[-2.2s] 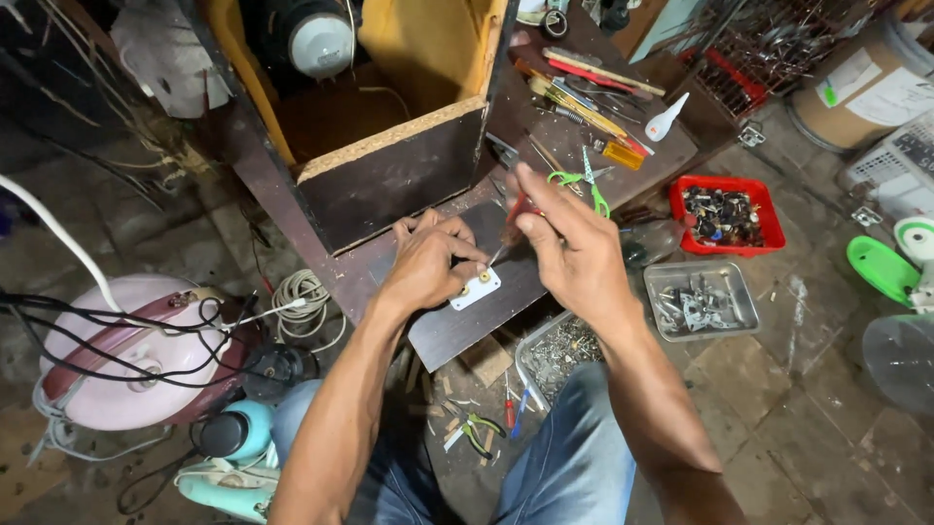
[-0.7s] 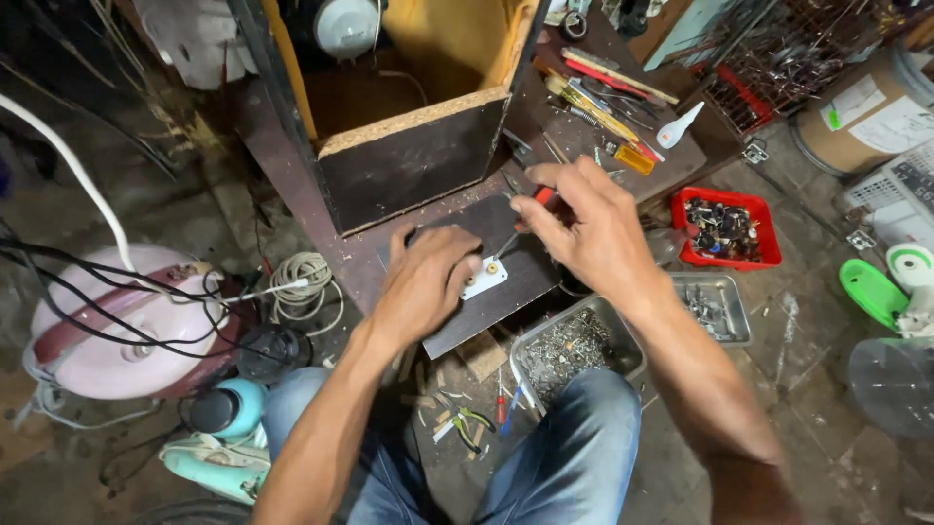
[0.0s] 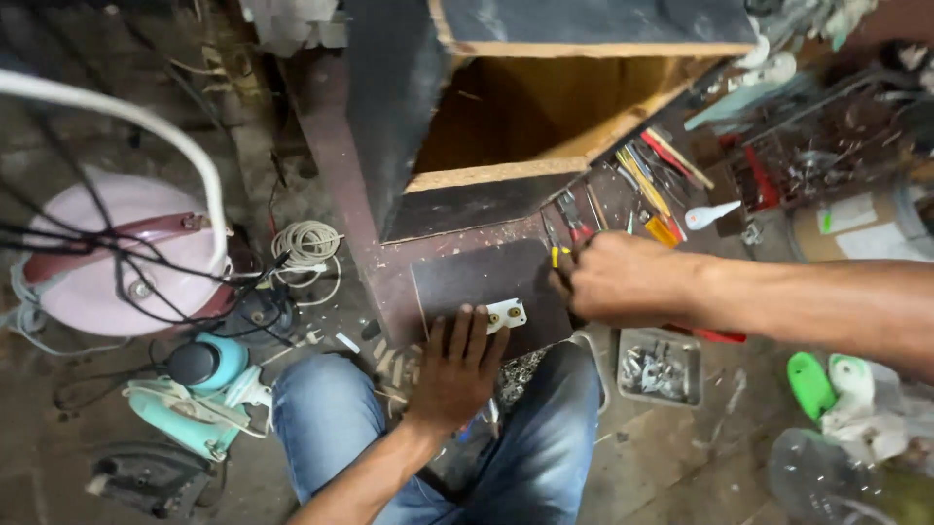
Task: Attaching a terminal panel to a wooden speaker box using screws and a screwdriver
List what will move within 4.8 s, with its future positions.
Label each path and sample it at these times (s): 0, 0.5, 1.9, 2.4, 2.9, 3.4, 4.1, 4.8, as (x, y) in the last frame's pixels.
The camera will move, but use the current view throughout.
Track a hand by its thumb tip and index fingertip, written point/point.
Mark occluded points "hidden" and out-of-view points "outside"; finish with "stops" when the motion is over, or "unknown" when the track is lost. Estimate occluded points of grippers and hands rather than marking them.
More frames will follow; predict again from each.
right hand: (578, 290)/(563, 278) (612, 288)/(606, 284) (602, 285)/(614, 283) (577, 279)/(576, 265) (577, 296)/(604, 291) (561, 286)/(569, 290) (551, 275)/(565, 293) (564, 316)/(590, 302)

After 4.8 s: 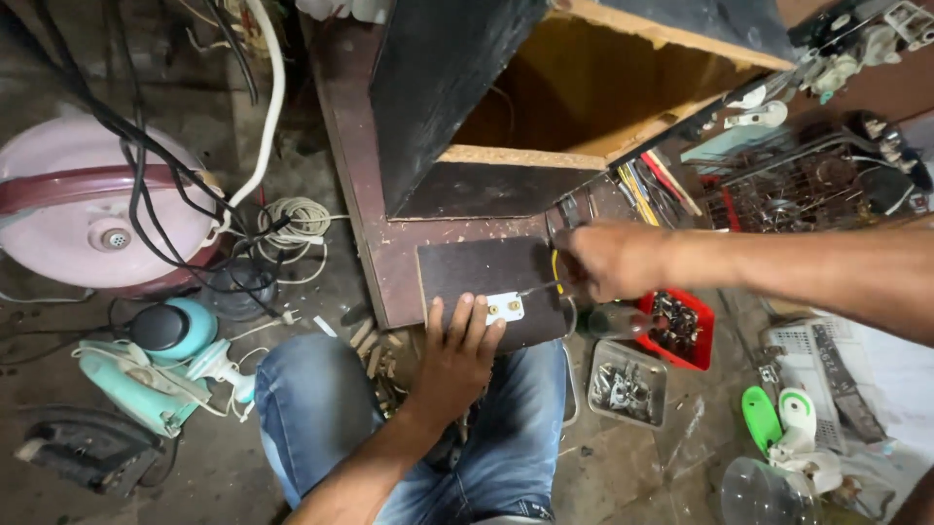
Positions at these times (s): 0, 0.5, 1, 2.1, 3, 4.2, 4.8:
red-handled screwdriver: (562, 283) (567, 281) (553, 283) (562, 292) (557, 286) (524, 293) (565, 273)
left hand: (495, 340)/(502, 318) (492, 342)/(504, 320) (490, 341)/(505, 318) (496, 340)/(505, 329) (496, 340)/(503, 327) (477, 331)/(481, 325) (477, 348)/(487, 328)
right hand: (570, 315)/(596, 305) (568, 277)/(593, 292) (530, 275)/(582, 301) (580, 297)/(579, 285) (586, 307)/(592, 296) (550, 311)/(556, 304) (572, 291)/(572, 289)

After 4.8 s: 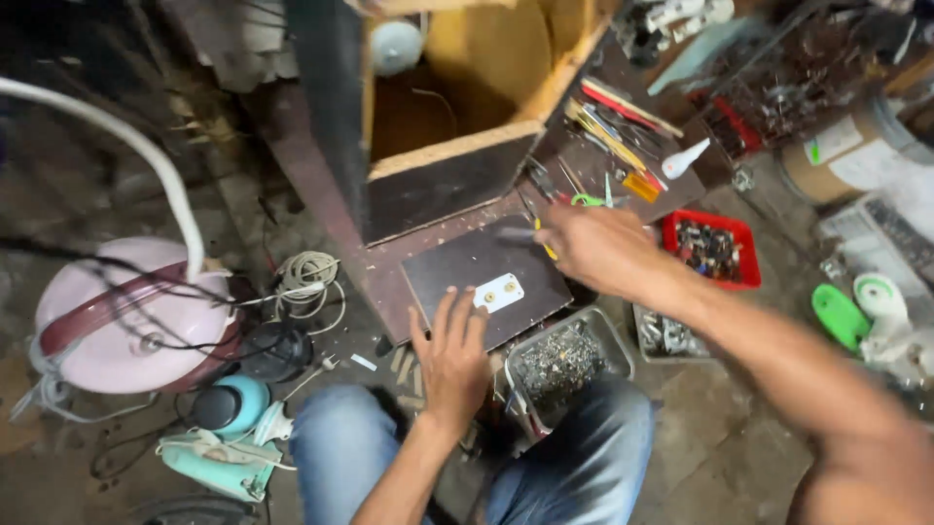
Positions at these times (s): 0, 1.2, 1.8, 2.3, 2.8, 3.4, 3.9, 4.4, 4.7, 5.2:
dark wooden board with white terminal plate: (486, 284) (489, 287) (489, 293) (501, 306) (495, 304) (451, 299) (461, 290) stops
red-handled screwdriver: (537, 236) (571, 323) (562, 326) (566, 349) (549, 348) (554, 192) (549, 217) stops
left hand: (483, 334)/(484, 313) (499, 359)/(442, 320) (499, 329)/(448, 314) (511, 346)/(456, 329) (498, 329)/(447, 314) (448, 327)/(403, 306) (461, 321)/(420, 298) (459, 328)/(395, 315) (452, 327)/(381, 312) (447, 322)/(409, 311)
right hand: (556, 251)/(558, 249) (561, 300)/(561, 300) (537, 307)/(562, 275) (524, 332)/(550, 312) (517, 332)/(543, 310) (561, 221)/(552, 189) unknown

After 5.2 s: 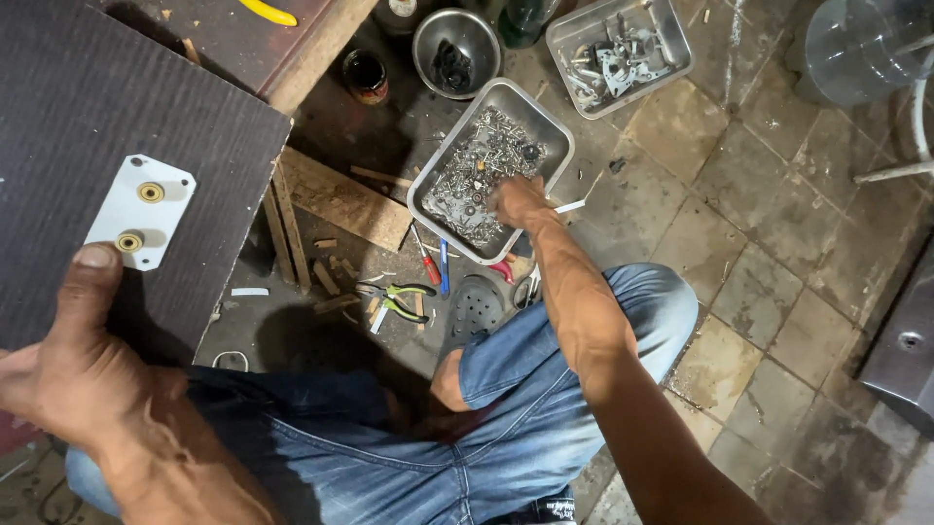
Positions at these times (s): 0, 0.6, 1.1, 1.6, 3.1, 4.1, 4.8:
dark wooden board with white terminal plate: (105, 178) (106, 176) (90, 179) (30, 186) outside (24, 162) (18, 158)
small metal screw: hidden hidden hidden (446, 145) (116, 265) (141, 242) (139, 243)
left hand: (99, 247)/(6, 265) (100, 250)/(38, 263) (95, 247)/outside (77, 255)/outside (62, 249)/(3, 270) (87, 222)/(22, 250) (71, 211)/outside
right hand: (486, 212)/(487, 217) (496, 221)/(495, 227) (480, 218)/(485, 208) (448, 160)/(451, 139) (121, 273)/(120, 252) (149, 240)/(144, 220) (151, 244)/(141, 226)

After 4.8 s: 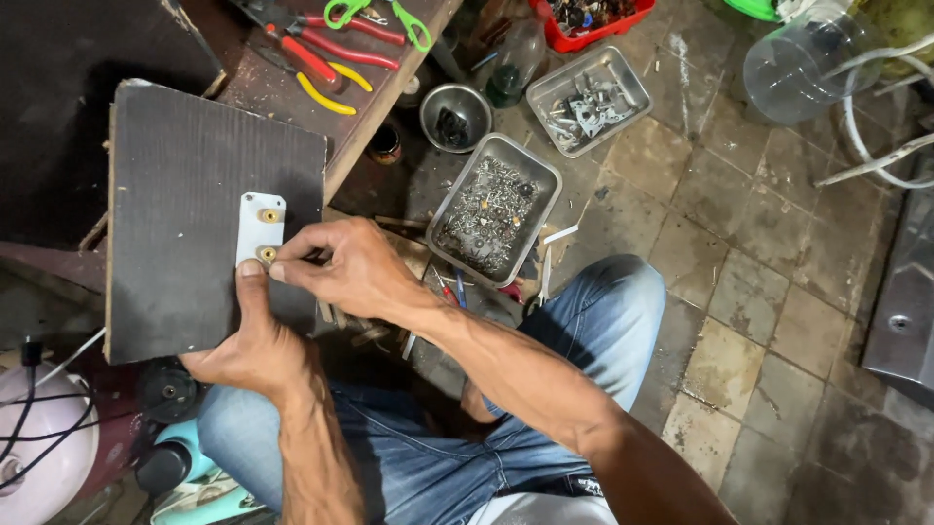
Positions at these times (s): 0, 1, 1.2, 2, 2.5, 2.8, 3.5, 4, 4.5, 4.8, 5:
dark wooden board with white terminal plate: (216, 219) (180, 257) (180, 260) (175, 242) (176, 242) (171, 243) (172, 251) stops
red-handled screwdriver: (295, 50) (295, 50) (287, 43) (354, 291) (349, 290) (349, 289) (343, 288) (334, 300) (348, 294) (368, 290) (358, 283)
left hand: (243, 249)/(201, 271) (214, 277)/(163, 308) (216, 281)/(159, 305) (230, 274)/(172, 298) (233, 272)/(176, 296) (231, 276)/(174, 298) (219, 279)/(177, 305) (219, 280)/(180, 308) (221, 281)/(184, 305) (218, 283)/(183, 309) (214, 289)/(176, 313)
right hand: (279, 272)/(272, 260) (267, 186)/(269, 172) (275, 70)/(271, 14) (360, 333)/(335, 313) (344, 332)/(325, 307) (344, 331)/(326, 306) (343, 333)/(327, 313) (326, 345)/(310, 326) (337, 329)/(324, 314) (345, 323)/(352, 308) (347, 337)/(356, 304)

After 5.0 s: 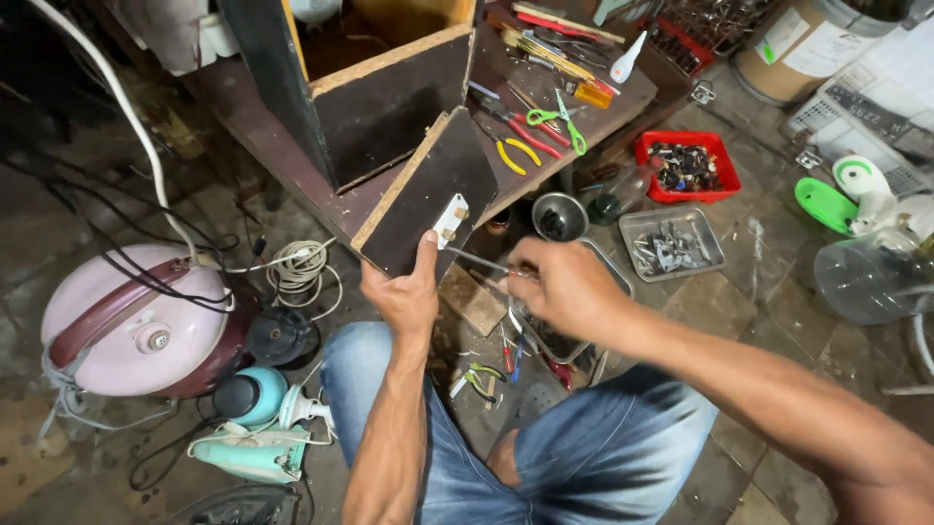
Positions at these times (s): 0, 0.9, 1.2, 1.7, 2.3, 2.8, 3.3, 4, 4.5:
dark wooden board with white terminal plate: (428, 197) (428, 200) (428, 193) (388, 154) stops
red-handled screwdriver: (505, 270) (506, 281) (502, 276) (469, 246) (461, 241) (474, 246) (468, 242) (466, 242) (474, 232)
left hand: (437, 227)/(407, 233) (439, 226)/(414, 235) (437, 224)/(410, 231) (403, 193)/(372, 191) (401, 201)/(382, 201) (405, 200)/(387, 202) (401, 198)/(382, 200) stops
right hand: (503, 289)/(510, 274) (500, 287)/(513, 288) (505, 290)/(503, 276) (472, 261)/(469, 248) (463, 253)/(468, 257) (461, 232)/(463, 248) (464, 263)/(477, 265) (468, 256)/(475, 256) (473, 254)/(486, 242)

